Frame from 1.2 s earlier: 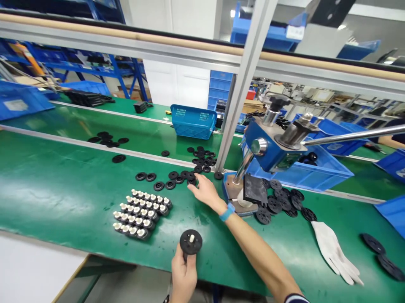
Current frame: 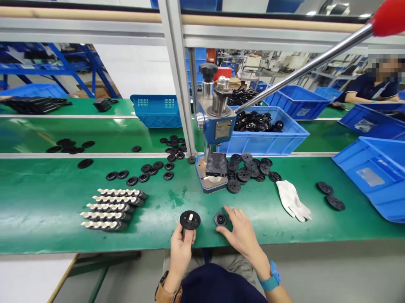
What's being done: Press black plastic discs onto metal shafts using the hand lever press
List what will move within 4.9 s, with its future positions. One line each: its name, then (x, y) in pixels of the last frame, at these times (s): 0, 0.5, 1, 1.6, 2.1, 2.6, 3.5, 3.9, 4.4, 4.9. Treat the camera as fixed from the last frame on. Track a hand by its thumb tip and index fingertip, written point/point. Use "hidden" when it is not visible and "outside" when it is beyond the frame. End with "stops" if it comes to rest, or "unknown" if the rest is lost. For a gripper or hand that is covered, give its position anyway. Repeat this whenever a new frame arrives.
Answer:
metal shaft with perforated black disc: (189, 221) (204, 226) (211, 234) (210, 238) (208, 253) (207, 258) (208, 261) (209, 259) (225, 245) (225, 249)
small black plastic disc: (221, 220) (229, 217) (236, 225) (232, 226) (220, 247) (218, 252) (219, 254) (219, 253) (236, 239) (234, 246)
left hand: (191, 225)/(194, 229) (204, 229)/(207, 228) (213, 243)/(214, 229) (221, 245)/(217, 243) (218, 260)/(217, 252) (221, 253)/(215, 257) (224, 257)/(217, 257) (224, 259)/(218, 256) (221, 254)/(223, 249) (220, 256)/(223, 253)
right hand: (218, 224)/(222, 207) (223, 221)/(226, 210) (231, 234)/(228, 214) (231, 236)/(226, 214) (220, 266)/(210, 238) (219, 271)/(207, 248) (218, 273)/(209, 250) (216, 280)/(211, 240) (241, 220)/(214, 220) (232, 230)/(209, 228)

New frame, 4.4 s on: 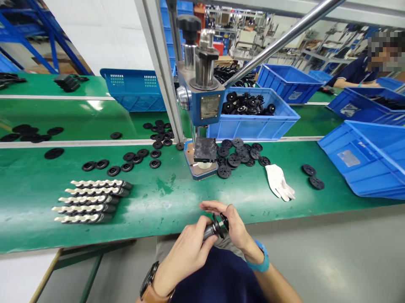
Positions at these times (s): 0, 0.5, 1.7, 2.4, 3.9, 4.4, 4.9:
metal shaft with perforated black disc: (214, 228) (213, 232) (208, 226) (201, 139) (201, 142) (193, 151) (205, 195)
small black plastic disc: (223, 224) (220, 231) (217, 227) hidden hidden hidden (205, 193)
press lever with red knob: (291, 35) (291, 35) (291, 35) (291, 35) (278, 132) outside outside
left hand: (210, 236)/(212, 231) (209, 238)/(211, 235) (212, 227)/(209, 219) (206, 136)/(205, 137) (207, 139)/(206, 140) (191, 142)/(198, 145) (200, 188)/(206, 186)
right hand: (230, 204)/(202, 205) (220, 215)/(197, 214) (205, 250)/(203, 210) (257, 153)/(270, 128) (337, 155)/(311, 168) (311, 137)/(312, 102) (223, 199)/(222, 181)

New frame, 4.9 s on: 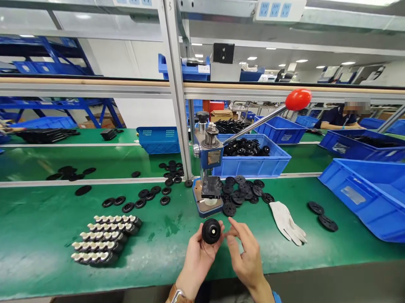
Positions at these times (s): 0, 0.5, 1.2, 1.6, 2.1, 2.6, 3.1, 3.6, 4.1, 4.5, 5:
metal shaft with perforated black disc: (211, 232) (255, 171) hidden hidden hidden hidden hidden hidden hidden hidden hidden
small black plastic disc: (212, 231) (261, 178) hidden hidden hidden hidden hidden hidden hidden hidden hidden
metal shaft with white tip: hidden hidden (104, 261) (123, 261) (211, 261) (224, 256) (218, 247) (211, 253) (214, 262) stops
cluster of white-tipped shafts: (106, 240) (106, 240) (106, 240) (106, 240) (106, 240) (114, 229) (139, 211) stops
left hand: (207, 225)/(213, 223) (205, 233)/(210, 237) (108, 254)/(109, 253) (129, 267)/(132, 265) (197, 259)/(197, 251) (130, 236)/(99, 233) (209, 249)/(213, 239) (212, 259)/(214, 256) (217, 267)/(215, 271) (219, 266)/(216, 276) (222, 262)/(219, 277)
right hand: (228, 236)/(227, 216) (266, 162)/(260, 169) (241, 222)/(237, 222) (212, 256)/(206, 257) (205, 262)/(202, 259) (214, 254)/(216, 252) (211, 250)/(213, 230) (218, 253)/(212, 237) (219, 261)/(214, 255) (221, 264)/(215, 257) (222, 269)/(216, 256)

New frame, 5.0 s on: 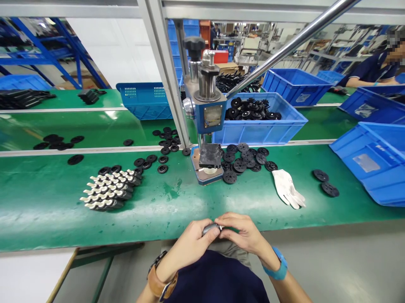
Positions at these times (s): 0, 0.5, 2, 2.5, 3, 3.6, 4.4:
metal shaft with white tip: (212, 229) (218, 224) (210, 220) (212, 223) (214, 226) (216, 230) (206, 226)
perforated black plastic disc: hidden (230, 178) (227, 209) (240, 221) (230, 225) (226, 230) (209, 229)
left hand: (219, 227)/(217, 238) (217, 215)/(219, 233) (211, 222)/(215, 215) unknown
right hand: (220, 234)/(213, 223) (220, 225)/(216, 218) (231, 220)/(221, 202) (237, 242)/(223, 206) (228, 241)/(220, 212) (226, 249)/(220, 211) (213, 244)/(204, 212)

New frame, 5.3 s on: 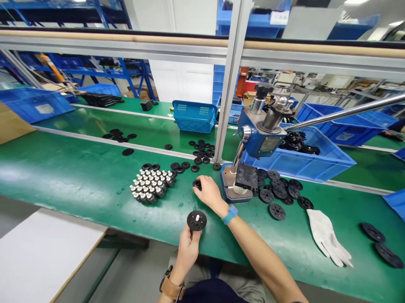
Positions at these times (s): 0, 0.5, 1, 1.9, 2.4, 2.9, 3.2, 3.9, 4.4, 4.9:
metal shaft with white tip: (196, 223) (227, 237) (235, 262) (241, 261) (244, 260) (243, 260) (247, 260) (252, 268) (252, 261) (242, 169)
perforated black plastic disc: (197, 221) (229, 234) (233, 261) (247, 260) (256, 259) (253, 258) (251, 257) (253, 268) (254, 261) (241, 176)
small black plastic disc: (197, 184) (247, 235) (270, 263) (270, 260) (270, 259) (264, 258) (262, 258) (267, 270) (269, 264) hidden
left hand: (200, 226)/(202, 221) (231, 243)/(231, 231) (230, 257)/(231, 249) unknown
right hand: (196, 188)/(197, 181) (245, 249)/(237, 223) (263, 278)/(249, 244) (270, 285)/(257, 237) (272, 247)/(247, 228) (260, 243)/(241, 228) (253, 269)/(244, 224) (252, 302)/(241, 244) (260, 286)/(245, 239) (274, 229)/(271, 212)

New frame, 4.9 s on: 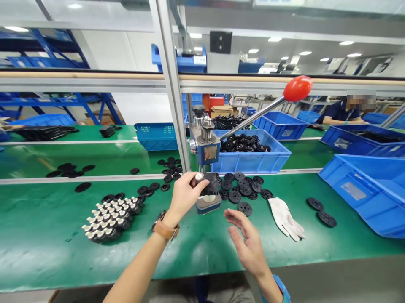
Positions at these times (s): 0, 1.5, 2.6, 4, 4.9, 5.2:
press lever with red knob: (265, 111) (265, 158) (261, 177) (256, 119) stops
metal shaft with white tip: (198, 178) (207, 174) (206, 174) (212, 233) hidden hidden
perforated black plastic disc: (199, 185) (209, 183) (208, 180) (215, 232) hidden hidden
left hand: (205, 181)/(203, 182) (212, 173)/(213, 172) (211, 174)/(212, 172) (209, 222)/(209, 225) (121, 226)/(116, 221) (122, 221)/(122, 221)
right hand: (230, 226)/(227, 211) (309, 149)/(301, 173) (303, 178)/(288, 198) (218, 242)/(221, 216) (245, 181)/(243, 180) (247, 221)/(244, 222)

